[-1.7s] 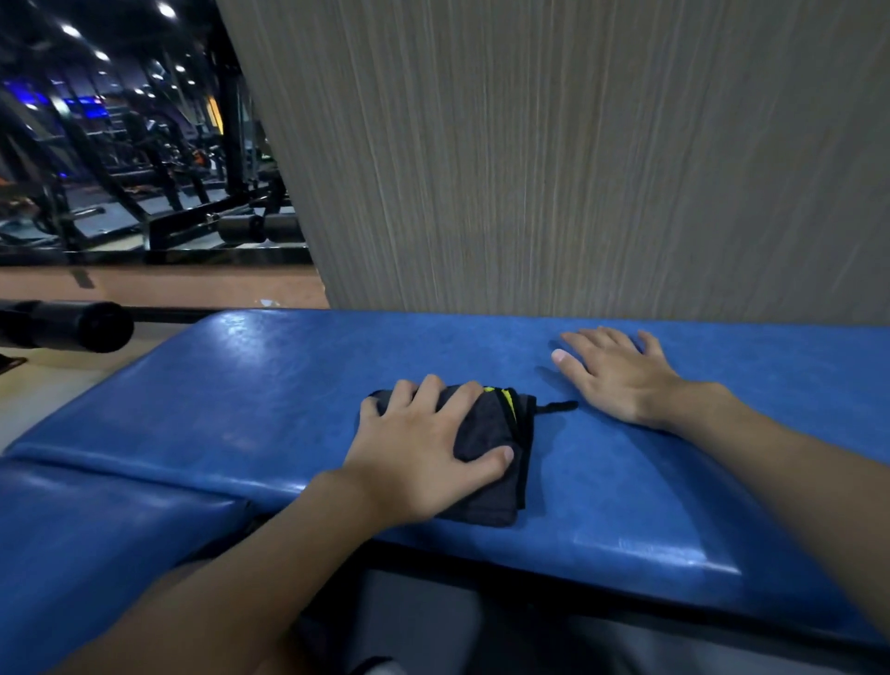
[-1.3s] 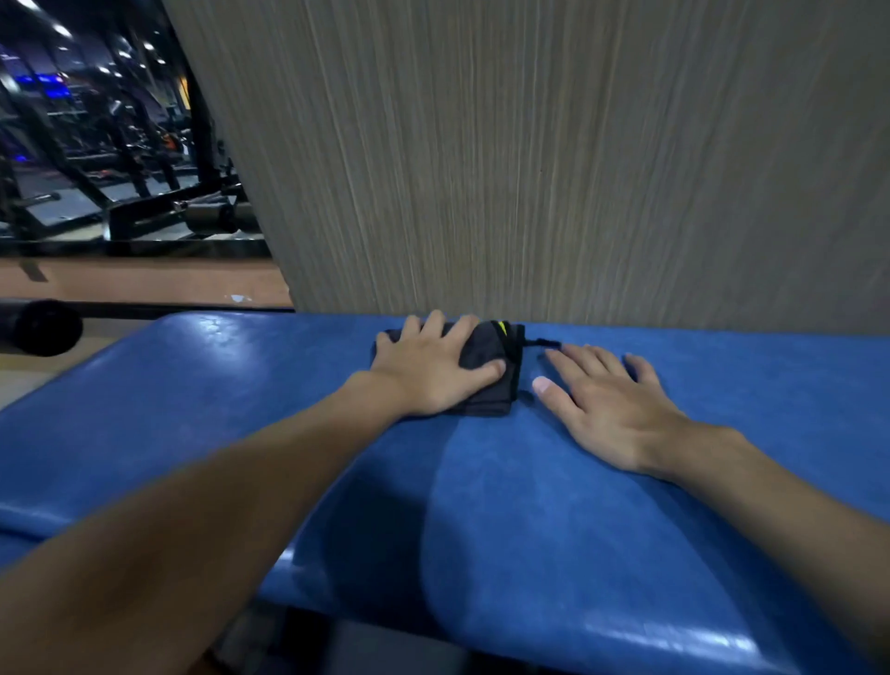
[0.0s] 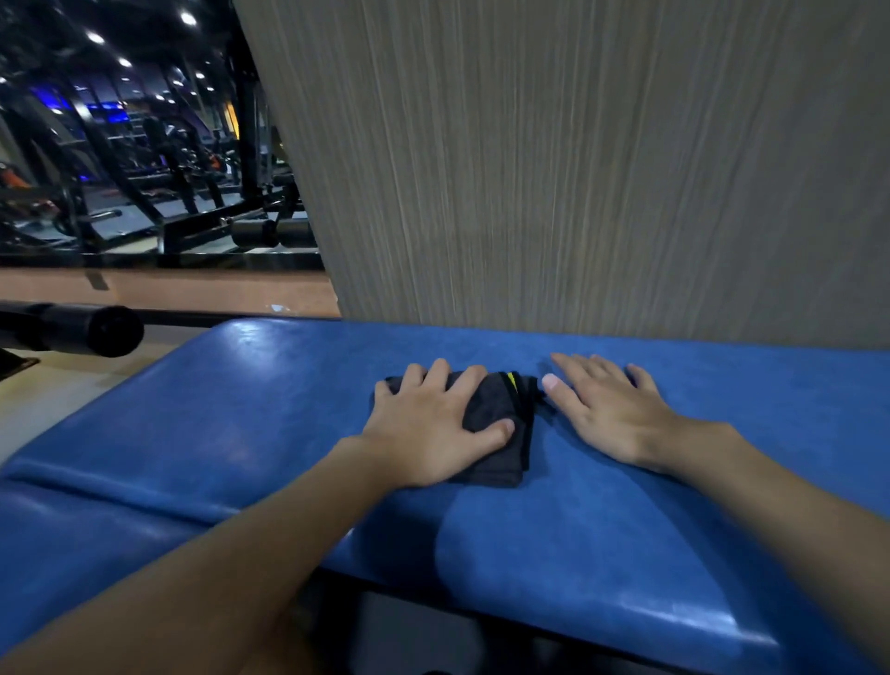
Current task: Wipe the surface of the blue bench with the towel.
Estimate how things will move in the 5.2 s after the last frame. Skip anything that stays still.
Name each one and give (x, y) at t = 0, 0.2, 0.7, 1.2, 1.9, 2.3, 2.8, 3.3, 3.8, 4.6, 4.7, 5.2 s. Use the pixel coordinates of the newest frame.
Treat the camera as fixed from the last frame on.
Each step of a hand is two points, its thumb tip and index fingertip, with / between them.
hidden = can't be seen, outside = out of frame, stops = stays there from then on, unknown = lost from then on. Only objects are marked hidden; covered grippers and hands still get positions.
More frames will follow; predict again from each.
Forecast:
dark gray towel with yellow trim: (458, 427) (470, 368) (465, 372) (421, 479) (451, 344) (419, 405) (389, 462) (435, 339) (388, 404) (395, 367) (405, 347) (371, 391)
left hand: (510, 423)/(483, 377) (515, 360)/(487, 332) (506, 372)/(480, 336) (470, 486)/(448, 411) (489, 342)/(469, 319) (461, 408)/(444, 359) (436, 461)/(423, 397) (471, 336)/(451, 311) (425, 408)/(410, 361) (428, 361)/(413, 331) (438, 342)/(420, 317) (404, 391)/(395, 350)
right hand: (546, 381)/(552, 353) (545, 387)/(553, 352) (550, 384)/(558, 354) (545, 385)/(552, 354) (526, 383)/(536, 352) (529, 380)/(544, 352) (508, 368)/(519, 345) (498, 382)/(511, 356) (501, 380)/(514, 360) (457, 377)/(481, 346) stops

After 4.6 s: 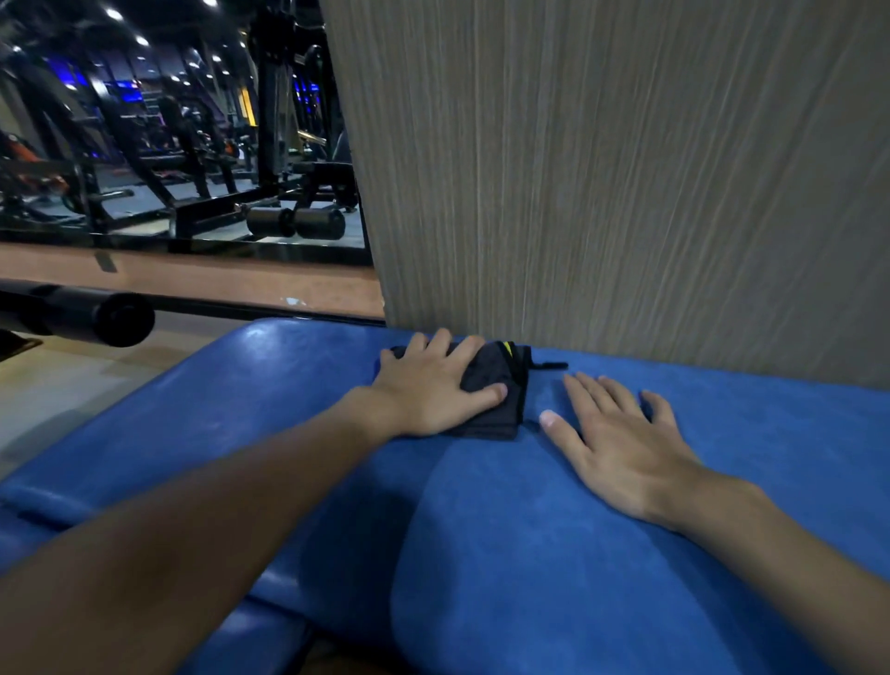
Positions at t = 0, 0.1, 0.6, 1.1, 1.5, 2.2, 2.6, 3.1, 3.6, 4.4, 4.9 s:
dark gray towel with yellow trim: (459, 390) (466, 365) (439, 422) (390, 504) (435, 368) (369, 475) (362, 492) (424, 353) (354, 441) (385, 368) (359, 393)
left hand: (504, 388)/(479, 347) (509, 364)/(483, 330) (485, 427)/(465, 372) (443, 509)/(435, 426) (476, 367)/(457, 331) (417, 486)/(409, 407) (430, 477)/(404, 420) (467, 342)/(443, 321) (401, 440)/(386, 389) (426, 358)/(407, 332) (398, 388)/(383, 354)
right hand: (550, 414)/(564, 372) (551, 415)/(562, 374) (556, 411)/(568, 375) (534, 398)/(539, 368) (511, 409)/(517, 365) (518, 402)/(526, 373) (489, 393)/(491, 370) (487, 405)/(499, 364) (490, 403)/(503, 369) (447, 409)/(475, 364) (449, 407)/(477, 366)

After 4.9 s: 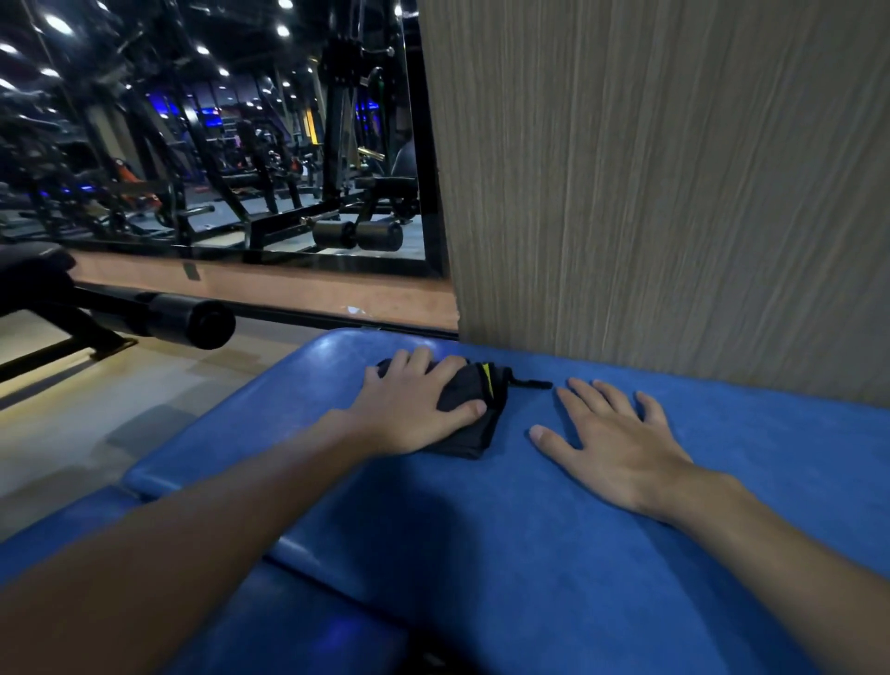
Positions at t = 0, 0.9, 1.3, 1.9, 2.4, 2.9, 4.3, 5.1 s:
dark gray towel with yellow trim: (439, 405) (433, 381) (435, 373) (342, 495) (419, 363) (387, 400) (373, 381) (311, 431)
left hand: (481, 403)/(461, 367) (471, 372)/(456, 340) (471, 368)/(454, 335) (381, 488)/(381, 428) (455, 356)/(441, 326) (420, 399)/(412, 361) (401, 388)/(396, 346) (370, 422)/(368, 372)
right hand: (534, 426)/(557, 383) (491, 416)/(517, 371) (497, 411)/(518, 373) (483, 398)/(497, 373) (470, 408)/(492, 366) (474, 404)/(499, 367) (462, 401)/(466, 376) (437, 403)/(446, 380)

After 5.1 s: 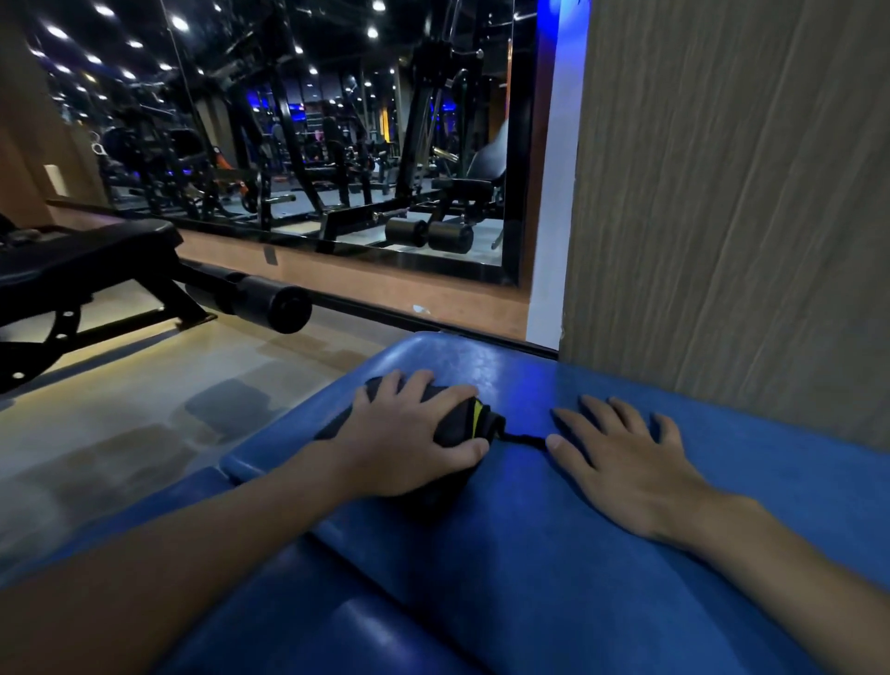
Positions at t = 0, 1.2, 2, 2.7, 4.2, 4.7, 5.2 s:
dark gray towel with yellow trim: (413, 444) (365, 476) (451, 364) (363, 446) (592, 413) (757, 470) outside
left hand: (480, 446)/(471, 387) (417, 492)/(417, 424) (499, 359)/(481, 335) (417, 432)/(408, 400) (661, 409)/(631, 381) (863, 471)/(796, 423) outside
right hand: (555, 435)/(553, 406) (555, 430)/(554, 411) (511, 430)/(529, 387) (525, 429)/(528, 405) (820, 468)/(801, 429) outside outside

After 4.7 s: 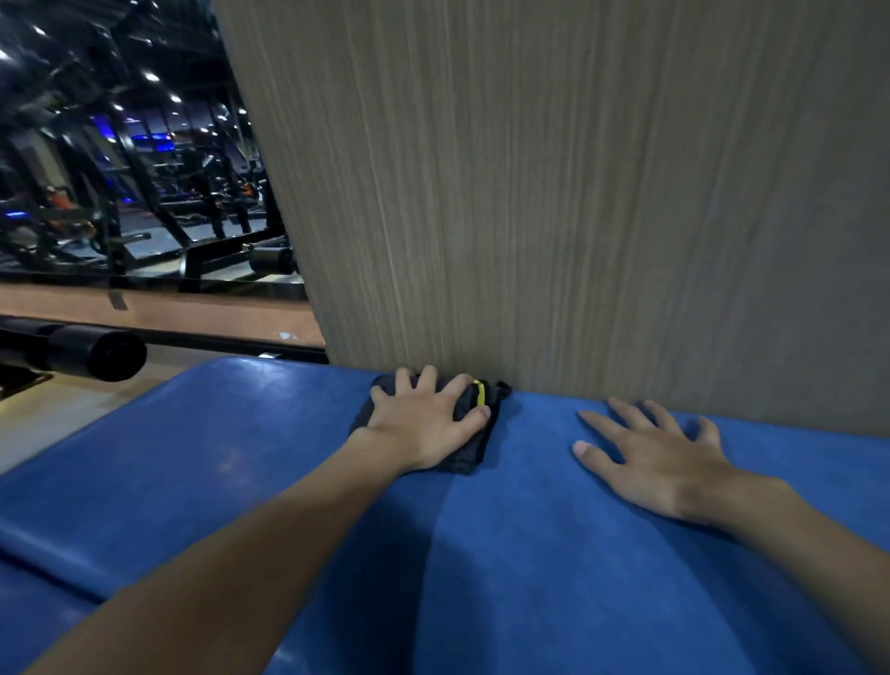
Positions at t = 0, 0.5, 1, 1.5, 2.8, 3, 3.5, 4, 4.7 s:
dark gray towel with yellow trim: (432, 422) (603, 452) (598, 447) (786, 470) outside outside outside outside outside
left hand: (484, 408)/(467, 382) (684, 444)/(648, 405) (525, 443)/(513, 437) (657, 475)/(638, 445) outside outside outside outside outside
right hand: (576, 439)/(581, 406) (773, 438)/(765, 414) (538, 447)/(540, 405) (722, 453)/(707, 418) outside outside outside outside outside

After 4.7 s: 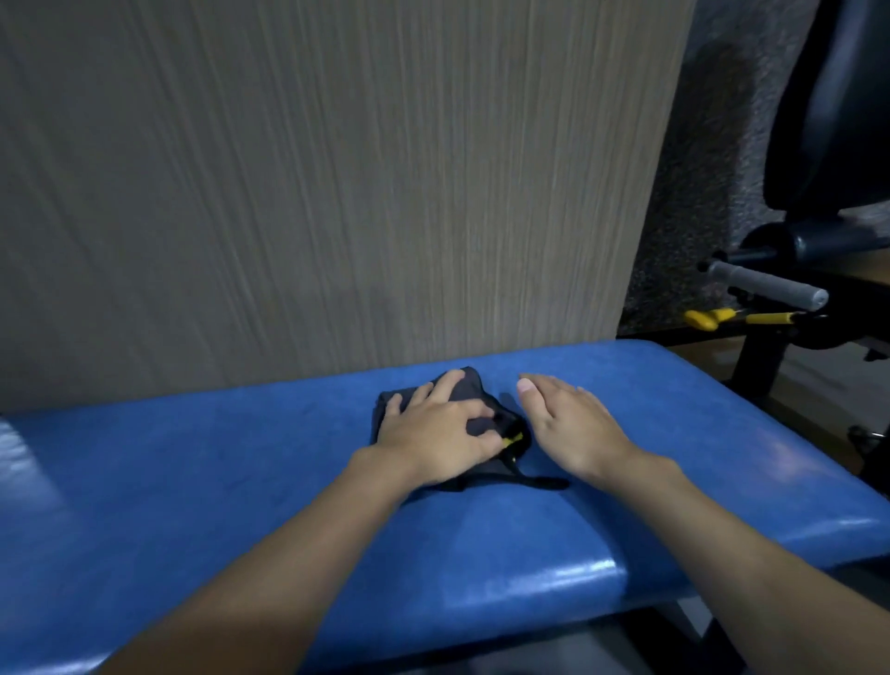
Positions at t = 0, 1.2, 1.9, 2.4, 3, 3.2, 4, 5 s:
dark gray towel with yellow trim: (449, 429) (240, 459) (15, 489) outside outside outside outside outside
left hand: (498, 432)/(497, 409) (272, 442)/(279, 390) (44, 470)/(66, 416) outside outside outside outside (13, 544)/(38, 488)
right hand: (525, 384)/(514, 393) (325, 443)/(331, 417) (117, 461)/(153, 447) outside outside outside outside (139, 478)/(151, 456)

